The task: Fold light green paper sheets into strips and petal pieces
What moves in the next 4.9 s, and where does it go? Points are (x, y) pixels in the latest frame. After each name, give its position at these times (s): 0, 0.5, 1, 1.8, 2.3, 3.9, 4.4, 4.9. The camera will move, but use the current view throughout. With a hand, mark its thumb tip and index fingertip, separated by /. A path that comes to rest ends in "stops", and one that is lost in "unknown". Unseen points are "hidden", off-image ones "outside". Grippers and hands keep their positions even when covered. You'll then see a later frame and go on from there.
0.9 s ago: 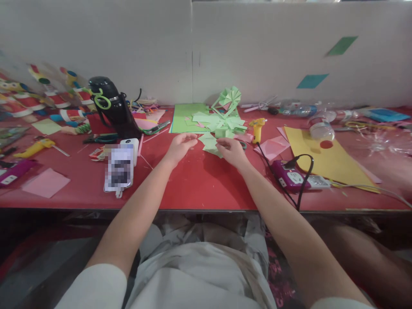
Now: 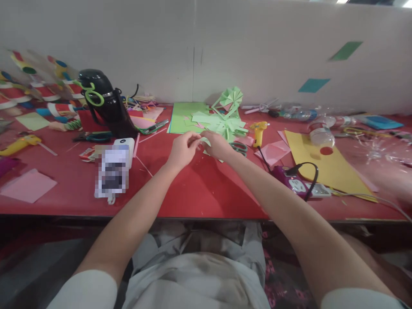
light green paper sheet: hidden hidden hidden hidden (183, 119) (210, 83) (212, 137) (201, 148)
left hand: (201, 141)/(203, 140) (203, 145)/(205, 140) (182, 131)/(178, 127) (193, 126)/(195, 124) (192, 123)/(192, 125) (171, 97)/(178, 96) (172, 136)/(170, 137) (186, 144)/(188, 139)
right hand: (203, 143)/(197, 138) (205, 137)/(203, 137) (207, 134)/(204, 134) (205, 131)/(203, 130) (196, 127)/(195, 132) unknown

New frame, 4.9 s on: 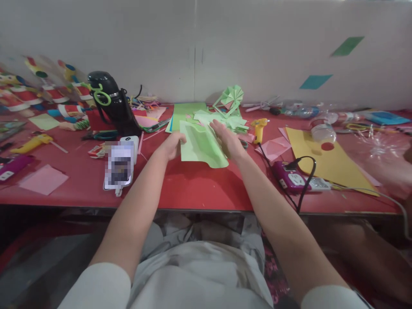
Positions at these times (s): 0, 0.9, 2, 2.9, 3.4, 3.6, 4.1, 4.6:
light green paper sheet: (203, 144) (199, 137) (206, 156) (208, 158) (208, 159) (208, 159) (208, 158) (203, 155)
right hand: (223, 121)/(212, 119) (208, 134)/(210, 124) (207, 145)/(212, 139) (208, 148)/(213, 140) (208, 148)/(213, 140) (208, 148)/(213, 140) (209, 147)/(213, 140) (217, 137)/(220, 139)

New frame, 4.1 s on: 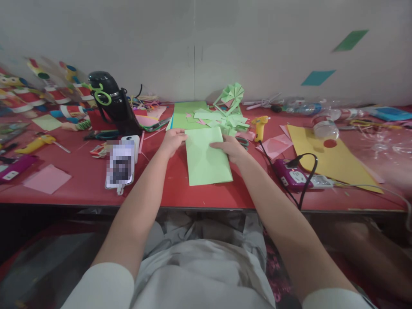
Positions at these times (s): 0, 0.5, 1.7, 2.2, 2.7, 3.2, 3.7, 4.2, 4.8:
light green paper sheet: (208, 156) (203, 153) (207, 155) (207, 156) (209, 156) (207, 154) (206, 150) (203, 147) (201, 143)
left hand: (190, 137)/(190, 134) (190, 134)/(189, 130) (192, 136)/(191, 131) (192, 137)/(191, 132) (193, 137)/(193, 131) (190, 134)/(191, 129) (186, 131)/(187, 125) (182, 129)/(183, 122) (178, 128)/(180, 121)
right hand: (209, 145)/(213, 139) (217, 135)/(220, 137) (222, 129)/(225, 133) (222, 129)/(224, 131) (225, 126)/(227, 131) (219, 127)/(224, 136) unknown

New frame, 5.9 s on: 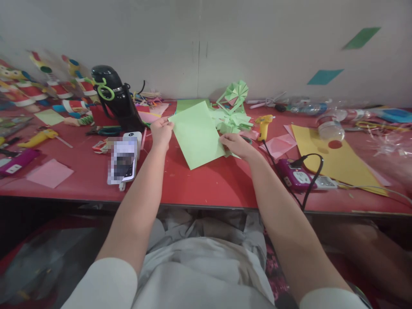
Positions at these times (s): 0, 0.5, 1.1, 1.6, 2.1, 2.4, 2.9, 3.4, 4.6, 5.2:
light green paper sheet: (198, 135) (196, 131) (193, 130) (194, 132) (205, 130) (213, 164) (205, 164) (202, 165) (195, 160) (199, 161)
left hand: (174, 124)/(174, 119) (171, 123)/(171, 121) (170, 122)/(170, 120) (170, 126)/(169, 121) (170, 111)/(177, 122) (192, 128)/(193, 136) (202, 146)/(201, 149) (204, 144)/(205, 146) (198, 142)/(199, 144) (202, 140)/(202, 142)
right hand: (217, 136)/(223, 144) (219, 134)/(227, 143) (217, 135)/(226, 144) (215, 136)/(217, 142) (231, 130)/(232, 130) (225, 140)/(225, 140) (217, 144)/(215, 144) (213, 145)/(212, 147) (214, 144)/(214, 147) (221, 144)/(217, 145)

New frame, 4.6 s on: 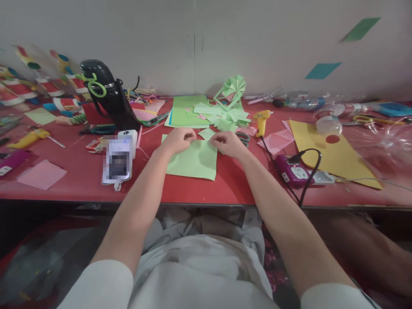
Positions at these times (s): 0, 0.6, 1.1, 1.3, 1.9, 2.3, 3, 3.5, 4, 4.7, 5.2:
light green paper sheet: (192, 158) (197, 159) (207, 153) (213, 147) (207, 147) (203, 157) (202, 163) (192, 154) (193, 158) (207, 150) (211, 137)
left hand: (194, 139)/(196, 142) (199, 137)/(199, 139) (187, 136)/(186, 137) (182, 134)/(181, 136) (204, 128)/(205, 125) (200, 136)/(201, 140) (200, 139)/(202, 143) (187, 133)/(190, 136) (202, 139)/(205, 139) (183, 135)/(182, 137) (176, 131)/(174, 134)
right hand: (211, 141)/(211, 144) (218, 141)/(215, 142) (229, 133)/(228, 134) (237, 126)/(236, 129) (227, 131)/(225, 134) (223, 138)/(221, 140) (216, 147)/(217, 149) (224, 137)/(223, 139) (209, 142)/(207, 144) (226, 130)/(223, 132) (238, 123)/(235, 125)

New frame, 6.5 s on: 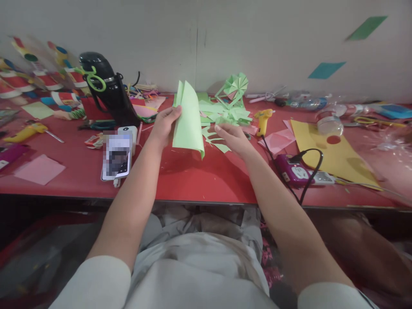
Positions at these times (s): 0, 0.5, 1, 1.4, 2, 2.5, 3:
light green paper sheet: (189, 122) (206, 144) (193, 145) (192, 149) stops
left hand: (184, 105)/(189, 114) (199, 131)/(199, 133) (170, 132)/(170, 116) (190, 139)/(193, 131) (189, 136)/(191, 129) stops
right hand: (215, 126)/(210, 131) (209, 133)/(206, 130) (215, 141)/(212, 134) (217, 140)/(216, 136) (224, 138)/(227, 141) (225, 141)/(225, 145) (225, 143)/(226, 146)

